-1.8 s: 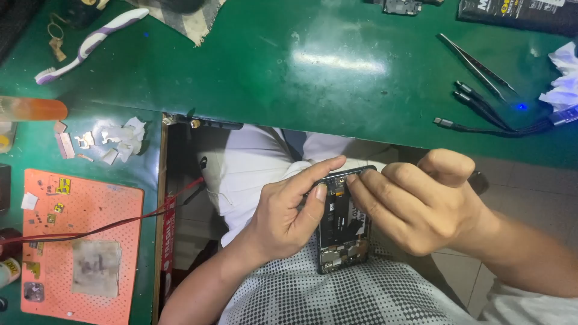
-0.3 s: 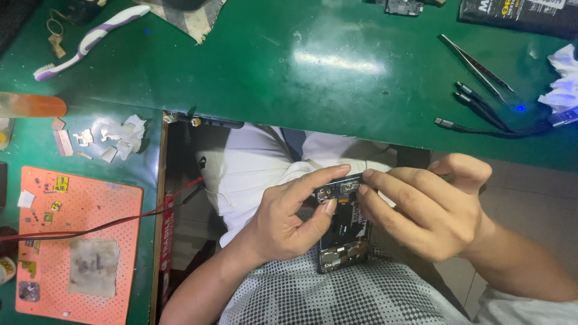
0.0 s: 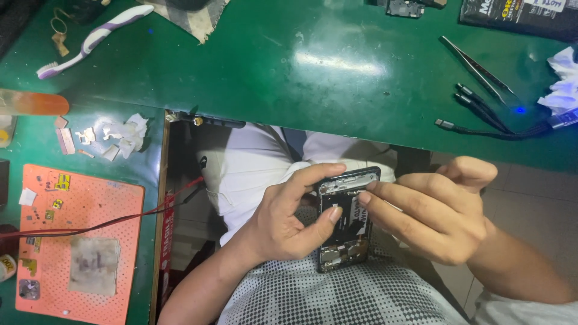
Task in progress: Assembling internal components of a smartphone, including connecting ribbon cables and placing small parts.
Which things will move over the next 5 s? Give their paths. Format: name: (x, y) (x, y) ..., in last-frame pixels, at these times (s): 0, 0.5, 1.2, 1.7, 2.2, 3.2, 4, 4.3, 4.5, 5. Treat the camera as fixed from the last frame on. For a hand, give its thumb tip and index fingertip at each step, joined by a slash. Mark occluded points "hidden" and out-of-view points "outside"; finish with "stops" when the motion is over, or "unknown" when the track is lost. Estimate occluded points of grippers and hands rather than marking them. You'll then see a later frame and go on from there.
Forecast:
small charging circuit board: (348, 194) (349, 196) (347, 198) (350, 198) (353, 198) (355, 197) (333, 190) (338, 192) stops
left hand: (335, 210)/(337, 167) (332, 200)/(338, 188) (334, 197)/(344, 186) (339, 199)/(342, 192) (335, 198)/(344, 189) (340, 203)/(337, 170) (314, 197)/(337, 167) (320, 200)/(339, 170) (321, 201)/(340, 168) (328, 209)/(339, 168)
right hand: (381, 212)/(364, 195) (363, 204)/(362, 199) (359, 204)/(356, 197) (361, 204)/(358, 196) (363, 204)/(360, 196) (369, 201)/(375, 197) (354, 189)/(351, 185) (356, 189)/(356, 186) (360, 190)/(358, 184) (360, 195)/(362, 189)

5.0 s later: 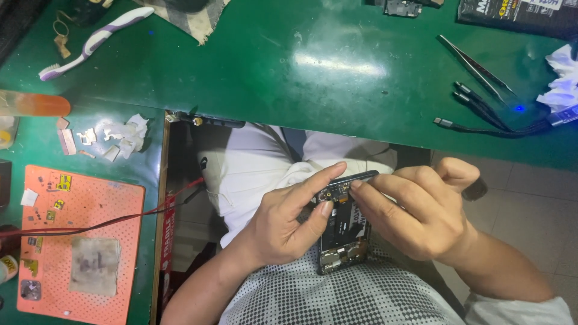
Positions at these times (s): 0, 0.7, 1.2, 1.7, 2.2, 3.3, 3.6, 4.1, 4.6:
small charging circuit board: (335, 192) (334, 192) (336, 187) (333, 189) (337, 186) (337, 176) (335, 177) (340, 177) (337, 182)
left hand: (326, 206)/(337, 166) (328, 203)/(334, 164) (326, 200)/(334, 168) (327, 203)/(331, 166) (328, 193)/(337, 169) (326, 191)/(324, 182) (328, 195)/(315, 188) (330, 188)/(321, 176) (335, 197)/(337, 157)
right hand: (358, 192)/(360, 186) (376, 202)/(358, 189) (351, 185)/(360, 173) (366, 195)/(355, 183) (365, 196)/(353, 185) (363, 179)/(357, 173) (358, 181)/(358, 174) (358, 179)/(363, 178) (356, 185)/(349, 166)

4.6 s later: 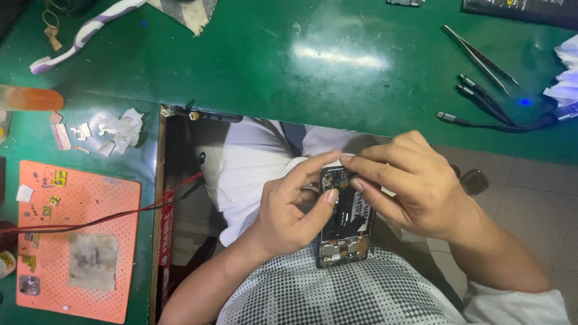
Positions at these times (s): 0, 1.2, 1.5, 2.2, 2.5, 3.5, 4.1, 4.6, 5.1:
opened black smartphone: (346, 217) (345, 217) (345, 218) (343, 218) (344, 220) (345, 218) (339, 206) (334, 229) (330, 227)
small charging circuit board: (336, 179) (347, 191) (348, 191) (340, 186) (342, 190) (346, 201) (375, 129) (379, 116) (371, 89)
left hand: (334, 194)/(336, 153) (325, 198)/(334, 182) (333, 201)/(337, 189) (331, 195)/(330, 195) (332, 197)/(331, 196) (355, 234)/(334, 161) (348, 204)/(328, 151) (340, 210)/(334, 158) (330, 215)/(327, 161)
right hand: (355, 182)/(348, 162) (366, 201)/(370, 199) (365, 216)/(369, 206) (340, 195)/(351, 193) (342, 197)/(357, 204) (369, 207)/(364, 194) (390, 131)/(391, 135) (392, 120)/(394, 123) (442, 83)/(444, 73)

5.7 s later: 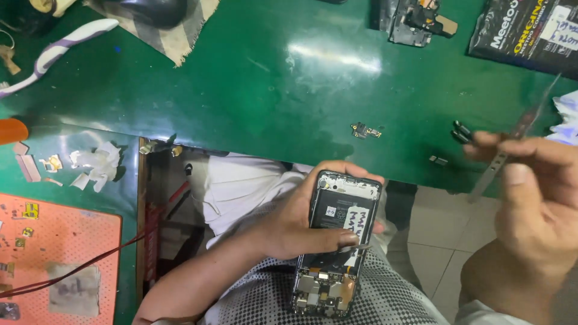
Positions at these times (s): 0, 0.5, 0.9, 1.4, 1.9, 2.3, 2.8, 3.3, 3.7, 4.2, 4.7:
opened black smartphone: (336, 244) (332, 278) (328, 298) (325, 299) (320, 295) (294, 297) (292, 303) (289, 308) (288, 309) (290, 312) (290, 315)
metal tweezers: (515, 137) (350, 243) (337, 284) (326, 290) (348, 271) (370, 260) (368, 264) (364, 267) (369, 270) (373, 272) (376, 275)
left hand: (352, 240)/(363, 179) (355, 278)/(363, 208) (350, 302)/(361, 226) (352, 297)/(355, 225) (350, 296)/(365, 232) (336, 307)/(363, 264) (329, 307)/(361, 282) (327, 311)/(357, 287) (323, 311)/(358, 284) (325, 315)/(359, 292) (324, 319)/(362, 296)
right hand: (516, 165)/(513, 150) (399, 221)/(385, 210) (393, 239)/(379, 233) (386, 246)/(373, 235) (392, 225)/(382, 217) (394, 237)/(382, 222) (387, 252)/(392, 250) (387, 248)/(382, 236) (389, 274)/(384, 242) (389, 275)/(386, 242) (383, 272)/(381, 239)

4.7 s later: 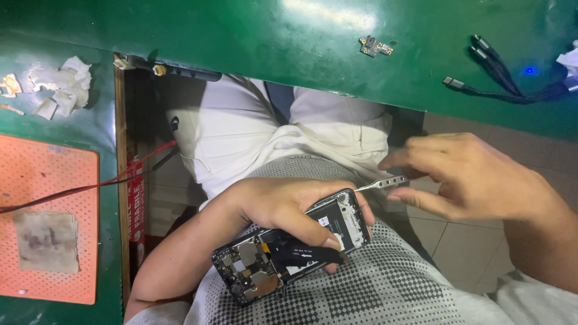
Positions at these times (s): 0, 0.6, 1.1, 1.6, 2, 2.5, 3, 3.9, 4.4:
metal tweezers: (390, 182) (386, 186) (379, 189) (379, 188) (381, 183) (371, 183) (375, 187) (362, 189) (374, 169)
left hand: (331, 246)/(370, 224) (333, 249)/(373, 233) (337, 255)/(374, 238) (338, 253)/(375, 236) (334, 255)/(374, 238) (334, 251)/(373, 236) (330, 253)/(372, 236) (333, 254)/(372, 237) (333, 238)/(367, 209)
right hand: (392, 203)/(388, 170) (403, 192)/(395, 188) (391, 188)/(404, 180) (392, 188)/(413, 181) (393, 192)/(384, 173) (387, 173)/(378, 170) (386, 195)/(383, 180) (375, 193)/(368, 181) (383, 174)/(381, 163)

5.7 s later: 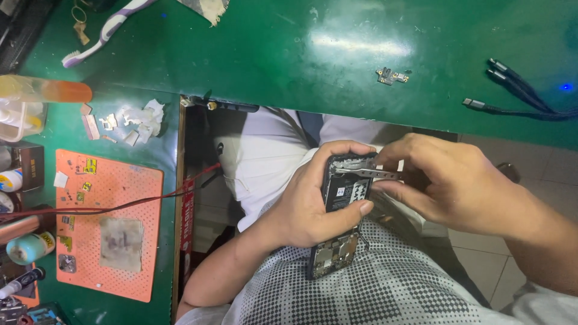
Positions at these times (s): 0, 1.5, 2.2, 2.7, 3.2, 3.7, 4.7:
opened black smartphone: (340, 215) (338, 217) (337, 224) (347, 230) (344, 230) (352, 241) (356, 249)
metal tweezers: (377, 174) (378, 167) (355, 168) (352, 159) (358, 163) (364, 170) (364, 177)
left hand: (369, 204)/(363, 150) (361, 209)/(359, 154) (345, 205)/(346, 157) (352, 208)/(351, 157) (363, 223)/(357, 157) (375, 240)/(369, 160) (380, 248)/(372, 162)
right hand: (379, 193)/(381, 164) (408, 169)/(395, 159) (372, 182)/(373, 156) (376, 167)/(368, 157) (391, 167)/(374, 158) (411, 177)/(381, 162) (406, 187)/(380, 168)

